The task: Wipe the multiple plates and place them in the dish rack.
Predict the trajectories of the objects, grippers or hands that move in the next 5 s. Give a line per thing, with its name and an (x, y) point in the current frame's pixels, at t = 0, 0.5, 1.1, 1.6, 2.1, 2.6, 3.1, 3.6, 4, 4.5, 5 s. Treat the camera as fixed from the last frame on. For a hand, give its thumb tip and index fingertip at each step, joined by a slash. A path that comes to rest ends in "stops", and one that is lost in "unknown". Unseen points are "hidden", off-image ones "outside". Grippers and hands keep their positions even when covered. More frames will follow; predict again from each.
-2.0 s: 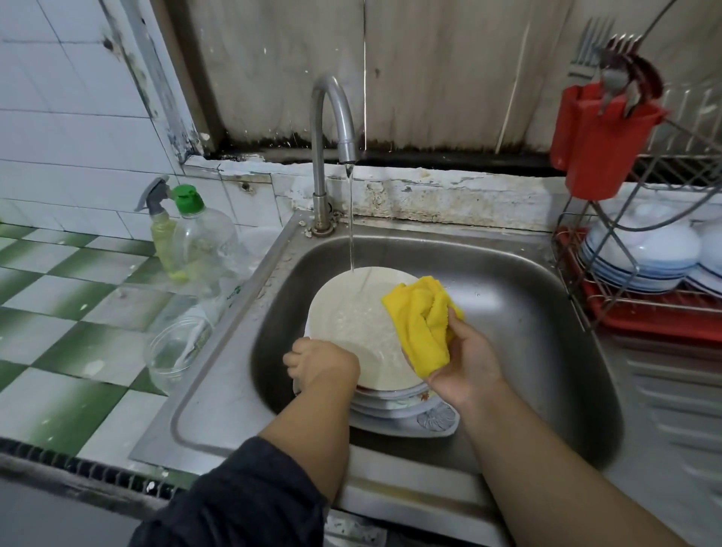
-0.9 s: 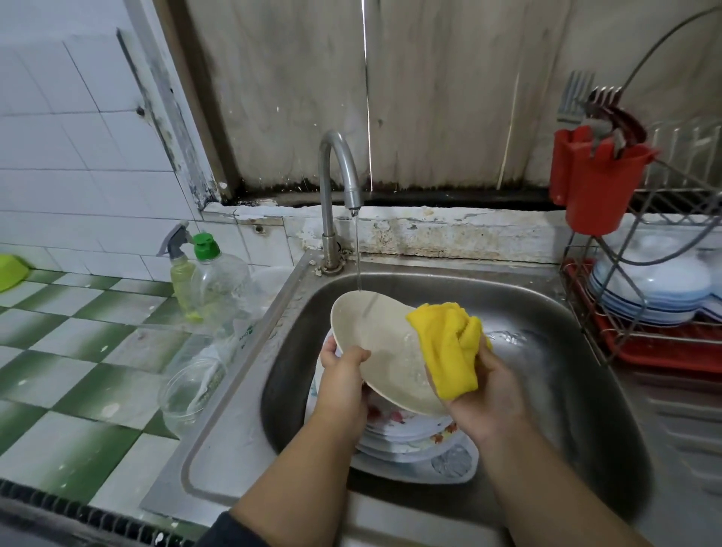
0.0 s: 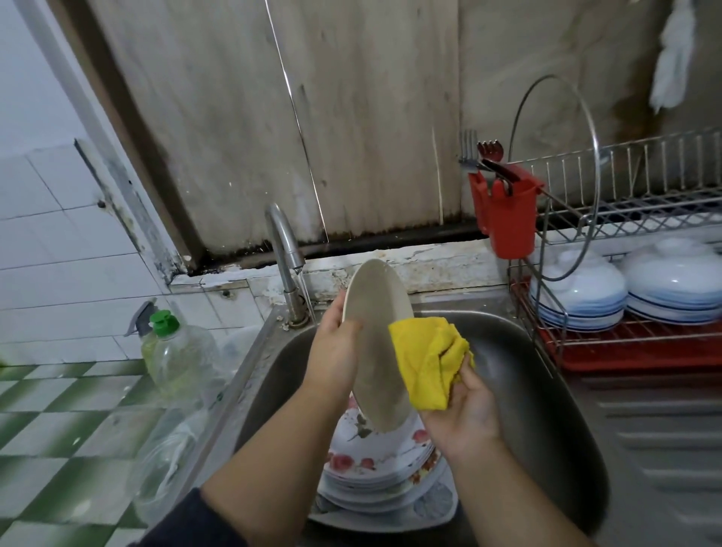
cream plate: (378, 343) (385, 347) (402, 327) (417, 317) (416, 301) (443, 293) (420, 308) (433, 308) (437, 330) (452, 327) (498, 388)
yellow cloth: (429, 359) (416, 331) (425, 370) (434, 318) (446, 331) (420, 317) (428, 355) (421, 348) (419, 363) (454, 382) (615, 388)
left hand: (365, 321)/(361, 283) (345, 305)/(359, 295) (322, 303)/(362, 303) (338, 280)/(375, 282) (333, 265)/(366, 267) (411, 287)/(410, 281) (363, 277)/(385, 276) (381, 298)/(384, 285) (380, 319)/(376, 295) (379, 303)/(407, 302) (403, 366)/(384, 356)
right hand: (461, 349)/(434, 340) (425, 313)/(407, 314) (434, 371)/(406, 352) (440, 329)/(423, 288) (490, 367)/(439, 322) (418, 360)/(397, 290) (484, 380)/(423, 335) (441, 390)/(409, 317) (429, 403)/(400, 328) (500, 421)/(443, 335) (534, 356)/(533, 332)

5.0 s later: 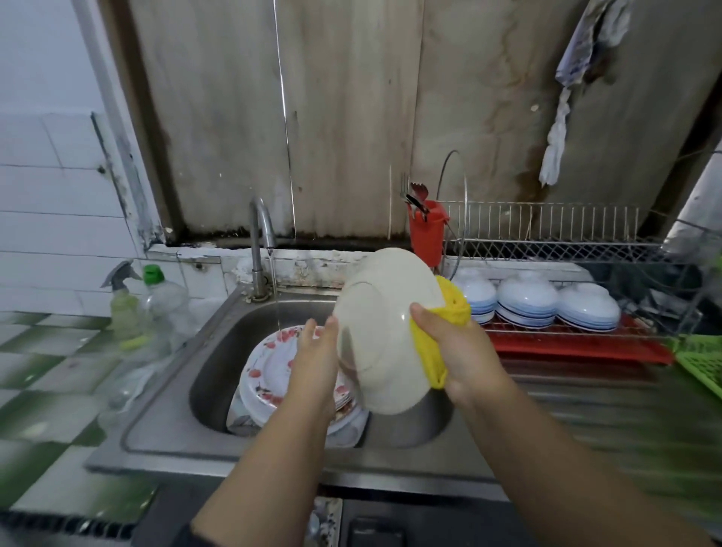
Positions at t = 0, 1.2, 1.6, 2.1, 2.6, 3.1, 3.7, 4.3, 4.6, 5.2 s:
cream plate: (386, 332) (330, 332) (355, 350) (346, 343) (347, 283) (348, 286) (359, 294) (372, 299) (361, 295) (366, 268)
yellow cloth: (441, 329) (344, 318) (332, 301) (379, 293) (384, 328) (401, 319) (400, 311) (421, 344) (405, 352) (310, 325)
left hand: (332, 314)/(322, 313) (275, 291)/(292, 298) (293, 280)/(318, 304) (297, 273)/(312, 308) (326, 296)/(337, 300) (307, 243)/(324, 263) (376, 310)/(384, 325) (348, 358)/(316, 353) (364, 349)/(358, 345) (262, 291)/(296, 289)
right hand: (404, 309)/(407, 297) (329, 354)/(327, 303) (334, 313)/(308, 260) (362, 249)/(352, 260) (379, 290)/(357, 306) (394, 285)/(377, 301) (410, 258)/(356, 280) (424, 288)/(401, 281) (412, 289)/(388, 281) (392, 288)/(375, 288)

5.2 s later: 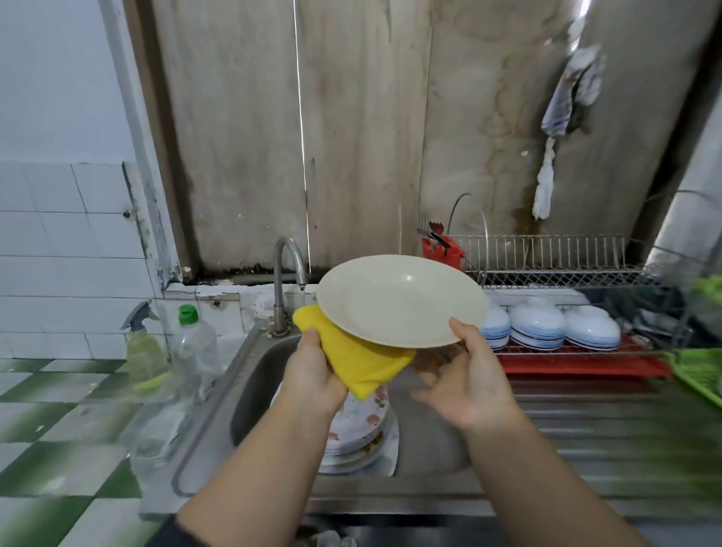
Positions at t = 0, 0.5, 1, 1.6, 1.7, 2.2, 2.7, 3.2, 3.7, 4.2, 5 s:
cream plate: (402, 300) (509, 286) (603, 203) (505, 202) (496, 211) (476, 225) (489, 225) stops
yellow cloth: (355, 355) (384, 314) (457, 242) (451, 220) (450, 221) (451, 228) (448, 239) (381, 312) (374, 381) (375, 390) (373, 392)
white deep plate with red roses: (352, 415) (352, 415) (352, 415) (352, 415) (352, 415) (352, 415) (352, 415) (352, 415) (327, 391) stops
left hand: (313, 325)/(339, 321) (360, 278)/(383, 284) (442, 212)/(433, 209) (444, 192)/(427, 190) (445, 193)/(428, 192) (442, 203)/(430, 199) (424, 218)/(416, 217) (362, 290)/(362, 283) (305, 410)/(281, 398) (313, 422)/(268, 419) (302, 415)/(272, 397)
right hand: (441, 319)/(422, 320) (564, 296)/(542, 294) (644, 194)/(636, 202) (535, 180)/(527, 195) (514, 192)/(522, 200) (488, 206)/(494, 219) (476, 212)/(471, 230) (382, 298)/(372, 299) (381, 369)/(372, 371) (380, 378)/(374, 380) (378, 379)/(374, 383)

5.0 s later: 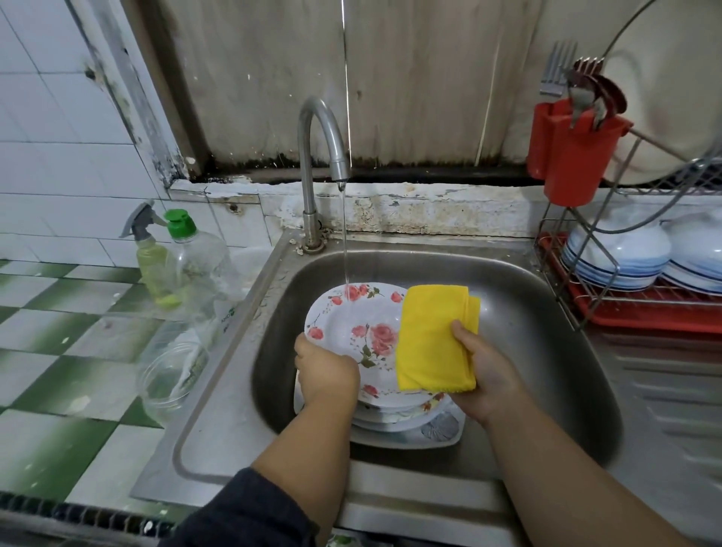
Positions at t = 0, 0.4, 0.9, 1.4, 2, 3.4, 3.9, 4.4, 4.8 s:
yellow cloth: (437, 337) (437, 340) (453, 330) (482, 315) (410, 350) (414, 338) (411, 367) (471, 311) (504, 298)
white deep plate with red roses: (370, 342) (372, 331) (396, 297) (417, 298) (453, 351) (462, 356) (447, 346) (477, 283) (498, 271)
left hand: (342, 360)/(303, 334) (346, 339)/(324, 300) (388, 272)/(392, 247) (400, 271)/(407, 255) (379, 312)/(425, 324) (388, 310)/(423, 319) (369, 313)/(414, 321) (443, 267)/(494, 278) (484, 253)/(528, 269)
right hand: (447, 322)/(436, 323) (446, 323)/(438, 324) (465, 315)/(451, 317) (492, 291)/(490, 288) (430, 372)/(399, 344) (418, 345)/(407, 338) (412, 379)/(393, 356) (472, 355)/(454, 306) (494, 339)/(470, 275)

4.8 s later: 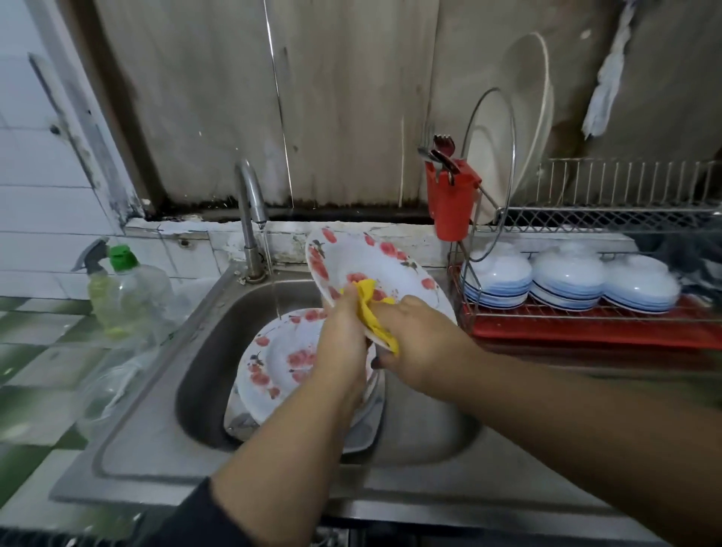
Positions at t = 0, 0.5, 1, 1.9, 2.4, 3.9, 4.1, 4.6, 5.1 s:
yellow cloth: (376, 314) (395, 322) (386, 311) (388, 322) (449, 353) (352, 270) (351, 280) (377, 277) (323, 309)
white deep plate with red roses: (379, 293) (374, 290) (389, 284) (369, 292) (395, 300) (354, 330) (357, 337) (352, 334) (328, 311)
left hand: (355, 279)/(388, 290) (318, 252)/(349, 257) (354, 276)/(386, 284) (311, 272)/(339, 275) (314, 311)/(292, 329) (300, 281)/(319, 302) (276, 280)/(312, 303) (265, 280)/(285, 288) (252, 288)/(300, 302)
right hand: (368, 346)/(350, 296) (420, 354)/(391, 312) (392, 343)/(367, 299) (432, 357)/(391, 325) (421, 302)/(419, 282) (347, 291)/(336, 267) (355, 283)/(339, 278) (372, 268)/(359, 262) (337, 345)/(305, 309)

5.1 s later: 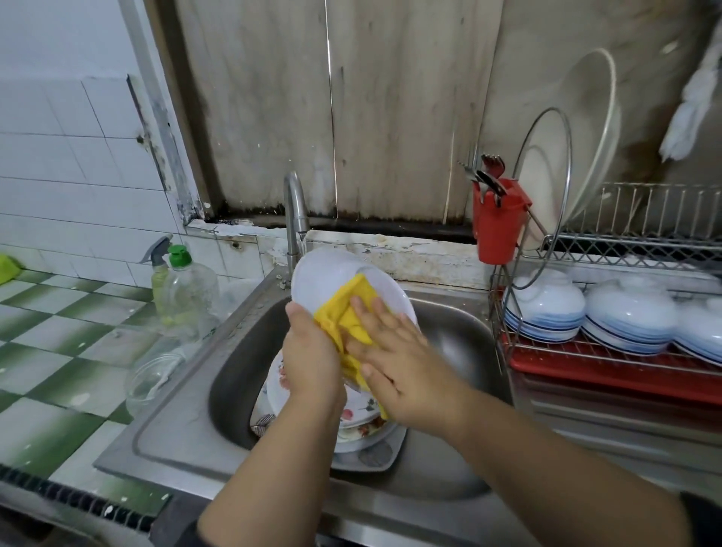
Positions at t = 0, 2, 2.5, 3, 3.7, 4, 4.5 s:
yellow cloth: (350, 325) (445, 305) (415, 328) (433, 314) (411, 362) (441, 392) (574, 424)
white deep plate with red roses: (355, 327) (373, 286) (378, 268) (392, 279) (403, 298) (424, 302) outside
left hand: (285, 297)/(329, 315) (307, 223)/(321, 247) (313, 235)/(348, 249) (378, 300)/(412, 297) (302, 320)/(323, 315) (409, 352)/(407, 372) (491, 338)/(549, 332)
right hand: (359, 364)/(333, 323) (436, 276)/(414, 290) (420, 284)/(384, 302) (416, 287)/(403, 280) (458, 288)/(416, 290) (487, 313)/(442, 300) unknown

